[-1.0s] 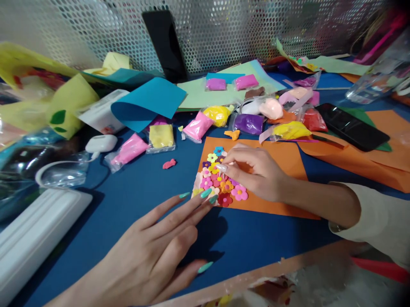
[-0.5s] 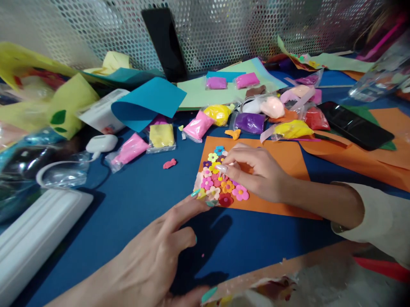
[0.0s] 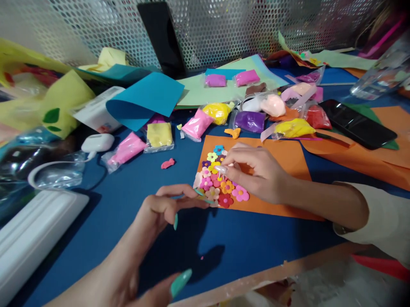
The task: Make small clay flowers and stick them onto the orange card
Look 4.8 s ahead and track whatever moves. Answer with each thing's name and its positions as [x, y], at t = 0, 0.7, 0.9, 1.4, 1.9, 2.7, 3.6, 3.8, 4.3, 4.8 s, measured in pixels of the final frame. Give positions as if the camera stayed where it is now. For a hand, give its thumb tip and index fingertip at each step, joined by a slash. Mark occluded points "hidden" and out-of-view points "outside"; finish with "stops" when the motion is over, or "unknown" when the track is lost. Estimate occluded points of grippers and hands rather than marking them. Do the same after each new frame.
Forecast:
orange card with clay flowers: [254, 173] [254, 173] [254, 173] [255, 177] [254, 180] [240, 226] [238, 224] stops
right hand: [225, 167]/[234, 181] [224, 168]/[234, 181] [225, 168]/[231, 179] [234, 147]/[232, 153] [241, 144]/[239, 149] [225, 181]/[225, 184] [222, 181]/[225, 188] stops

